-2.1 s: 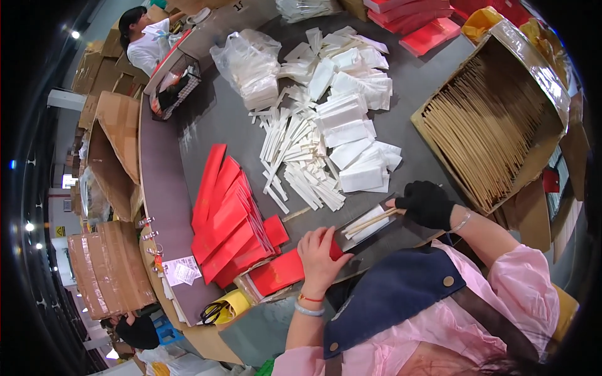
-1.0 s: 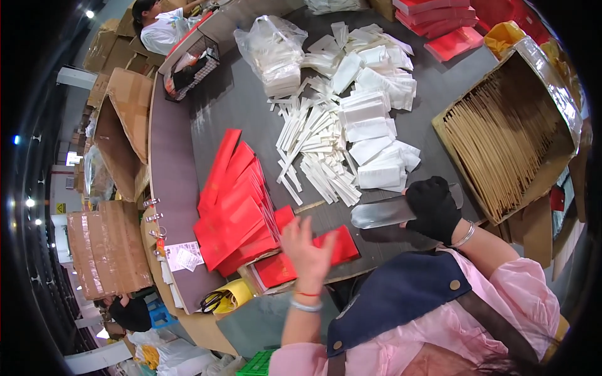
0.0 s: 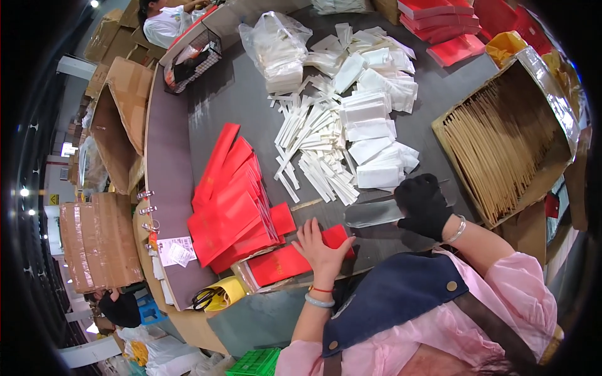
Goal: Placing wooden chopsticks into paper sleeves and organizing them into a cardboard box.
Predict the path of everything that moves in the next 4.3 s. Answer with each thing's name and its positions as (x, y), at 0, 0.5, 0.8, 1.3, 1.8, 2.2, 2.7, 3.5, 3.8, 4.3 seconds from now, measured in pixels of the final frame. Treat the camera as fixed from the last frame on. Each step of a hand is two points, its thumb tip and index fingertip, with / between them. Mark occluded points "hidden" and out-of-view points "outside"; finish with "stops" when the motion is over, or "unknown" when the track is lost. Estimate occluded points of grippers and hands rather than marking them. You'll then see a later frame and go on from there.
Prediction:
flat metal guide blade: (391, 211) (370, 228) (381, 221) stops
white napkin and toothpick packet: hidden hidden hidden hidden hidden (373, 181) (374, 223) (374, 226) (370, 229) hidden
left hand: (350, 238)/(313, 219) (350, 232)/(320, 212) (349, 197)/(348, 177) (355, 168)/(346, 173) (361, 182)/(359, 177) (364, 198)/(360, 185) (362, 235)/(360, 221) (351, 250)/(339, 226) (350, 254)/(338, 228) (364, 240)/(358, 214)
right hand: (396, 227)/(394, 197) (365, 250)/(356, 217) (523, 364)/(485, 368) (482, 326)/(442, 334) (465, 291)/(436, 287) (494, 176)/(503, 162) (505, 166)/(507, 159) (419, 210)/(410, 203) (415, 209)/(406, 205) (375, 234)/(373, 220)

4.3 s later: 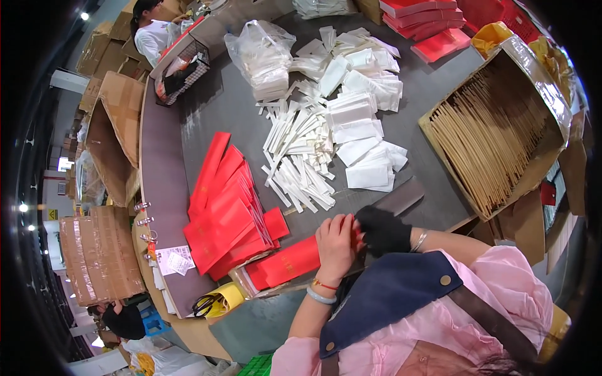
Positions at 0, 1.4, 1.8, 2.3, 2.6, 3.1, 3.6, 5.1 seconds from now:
flat metal guide blade: (399, 199) (365, 228) (373, 224) (373, 224) (373, 224) (373, 224) (373, 224) (364, 228)
red paper sleeve: (296, 258) (222, 236) (222, 236) (222, 236) (222, 236) (222, 236) (222, 236) hidden
red paper sleeve: hidden (280, 266) (280, 266) (280, 266) (280, 266) (287, 263) (298, 258) (222, 235)
pair of wooden chopsticks: hidden hidden hidden hidden (441, 133) (381, 222) (368, 222) hidden
white napkin and toothpick packet: hidden hidden (301, 191) (366, 177) (366, 180) (371, 223) (365, 219) hidden
left hand: (358, 241)/(350, 216) (314, 187)/(300, 184) (303, 195)/(300, 197) (355, 188)/(350, 175) (354, 195)/(348, 188) (347, 251)/(332, 229) (360, 244)/(352, 217) (314, 193)/(300, 187)
right hand: (369, 235)/(366, 221) (392, 213)/(388, 186) (500, 158)/(505, 150) (507, 156)/(512, 148) (481, 155)/(479, 149) (418, 208)/(414, 205) (374, 226)/(374, 216) (395, 207)/(396, 181)

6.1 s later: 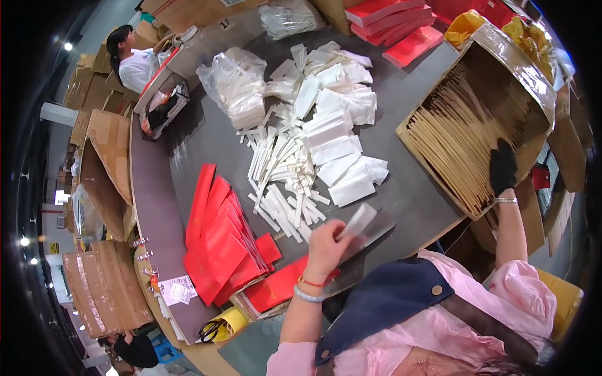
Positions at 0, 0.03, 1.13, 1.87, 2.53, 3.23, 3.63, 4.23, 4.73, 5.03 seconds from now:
flat metal guide blade: (374, 230) (374, 230) (356, 243) (354, 246) (358, 240) (358, 240) (358, 240) (355, 238) (370, 231) (359, 242)
red paper sleeve: (282, 284) (282, 284) (285, 285) (216, 261) (216, 261) (216, 261) (216, 261) (216, 261) hidden hidden
red paper sleeve: hidden hidden hidden (280, 287) (279, 286) (279, 286) (288, 284) (279, 285) (216, 266) (216, 266)
pair of wooden chopsticks: hidden hidden hidden hidden hidden (417, 172) (359, 239) hidden hidden hidden
white napkin and toothpick packet: hidden hidden hidden hidden hidden (361, 220) (353, 247) hidden hidden hidden
left hand: (351, 234)/(343, 223) (350, 242)/(343, 230) (330, 268)/(335, 254) (332, 258)/(297, 245) (307, 213)/(305, 212) (348, 234)/(340, 230) (345, 267)/(329, 244) (328, 267)/(329, 256) (334, 258)/(295, 247) (334, 258)/(297, 245)
right hand: (490, 150)/(492, 142) (493, 148)/(496, 140) (370, 251)/(361, 227) (366, 261)/(355, 234) (485, 153)/(488, 144) (453, 174)/(449, 163) (388, 228)/(379, 223) (376, 245)/(366, 218) (381, 244)/(372, 215) (359, 265)/(348, 236)

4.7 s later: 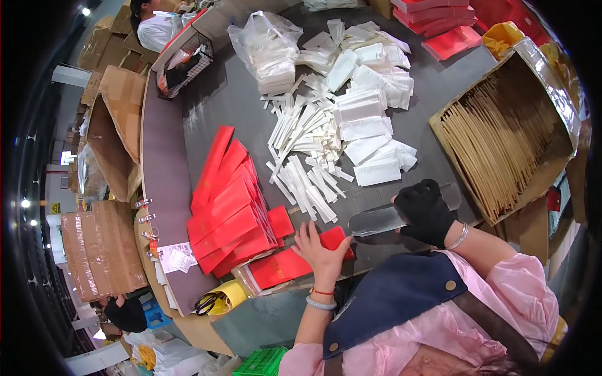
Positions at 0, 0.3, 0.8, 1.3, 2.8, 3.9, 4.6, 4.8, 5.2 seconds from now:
flat metal guide blade: (395, 216) (379, 226) (380, 222) (380, 222) (380, 222) (374, 229) (406, 217) stops
red paper sleeve: (292, 262) (292, 260) (286, 264) (286, 264) (305, 257) (230, 247) stops
white napkin and toothpick packet: hidden hidden (341, 186) (380, 177) hidden hidden hidden hidden hidden
left hand: (349, 239)/(311, 222) (349, 240)/(313, 221) (341, 191)/(343, 188) (369, 190)/(365, 179) (367, 241)/(361, 214) (350, 239)/(315, 221) (315, 216)/(310, 217) (320, 210)/(316, 211) (320, 211)/(315, 211)
right hand: (400, 232)/(396, 201) (374, 250)/(367, 219) (491, 162)/(497, 148) (505, 165)/(508, 158) (377, 232)/(375, 217) (371, 251)/(363, 223) (512, 161)/(517, 151) (509, 163)/(512, 158) (508, 164)/(511, 161)

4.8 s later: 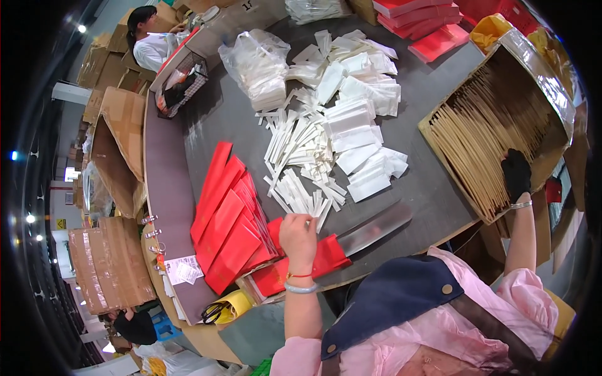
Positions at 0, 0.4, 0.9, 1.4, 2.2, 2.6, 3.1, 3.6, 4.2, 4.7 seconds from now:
flat metal guide blade: (373, 231) (373, 231) (373, 231) (373, 231) (373, 231) (369, 229) (384, 219) (355, 242) (373, 228) (373, 228)
red paper sleeve: (278, 275) (278, 275) (278, 275) (278, 275) (297, 268) (299, 269) (226, 256) stops
pair of wooden chopsticks: hidden hidden hidden (372, 194) (375, 221) hidden hidden hidden hidden hidden
white napkin and toothpick packet: (311, 212) (316, 211) (367, 186) (371, 230) (374, 228) hidden hidden hidden hidden hidden
left hand: (316, 220)/(312, 220) (316, 221)/(312, 221) (355, 197)/(348, 186) (359, 242)/(352, 232) (360, 249)/(347, 224) (354, 250)/(358, 231) (340, 244)/(307, 230) (336, 234)/(315, 221) (355, 187)/(349, 182) (359, 197)/(349, 185)
right hand: (504, 159)/(507, 154) (503, 160)/(506, 157) (511, 155)/(516, 144) (422, 197)/(415, 191) (390, 216)/(384, 208) (382, 233)/(373, 209) (394, 231)/(391, 201) (359, 252)/(350, 226) (497, 156)/(500, 153) (504, 156)/(505, 146)

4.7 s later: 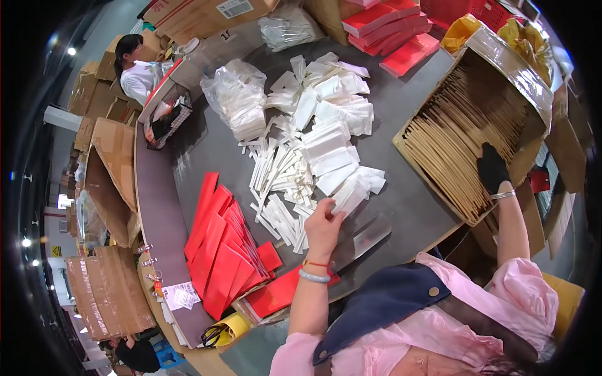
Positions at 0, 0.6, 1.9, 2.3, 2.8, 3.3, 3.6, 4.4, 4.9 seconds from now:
flat metal guide blade: (362, 242) (362, 242) (369, 236) (346, 252) (360, 240) (360, 240) (360, 240) (360, 240) (359, 222)
red paper sleeve: (282, 290) (286, 288) (221, 279) (221, 279) (221, 279) (221, 279) (221, 279) (221, 279) hidden
red paper sleeve: hidden hidden (279, 290) (278, 291) (278, 291) (278, 291) (278, 291) (292, 287) (242, 277)
pair of wooden chopsticks: hidden hidden hidden hidden hidden hidden (449, 133) (359, 237) hidden
white napkin and toothpick packet: (348, 197) (352, 250) hidden hidden hidden hidden hidden hidden hidden
white napkin and toothpick packet: hidden hidden hidden hidden (345, 195) (356, 201) (337, 207) (360, 243) hidden
left hand: (343, 215)/(332, 205) (343, 273)/(328, 251) (332, 262)/(297, 252) (313, 247)/(299, 240) (338, 205)/(333, 203) (344, 209)/(340, 207) (335, 222)/(328, 217) (346, 266)/(332, 243) (288, 265)/(288, 260)
right hand: (483, 156)/(484, 146) (386, 233)/(380, 228) (381, 249)/(373, 221) (361, 249)/(351, 222) (480, 161)/(483, 152) (481, 159)/(483, 151) (475, 154)/(474, 147) (372, 230)/(374, 224) (376, 236)/(371, 208)

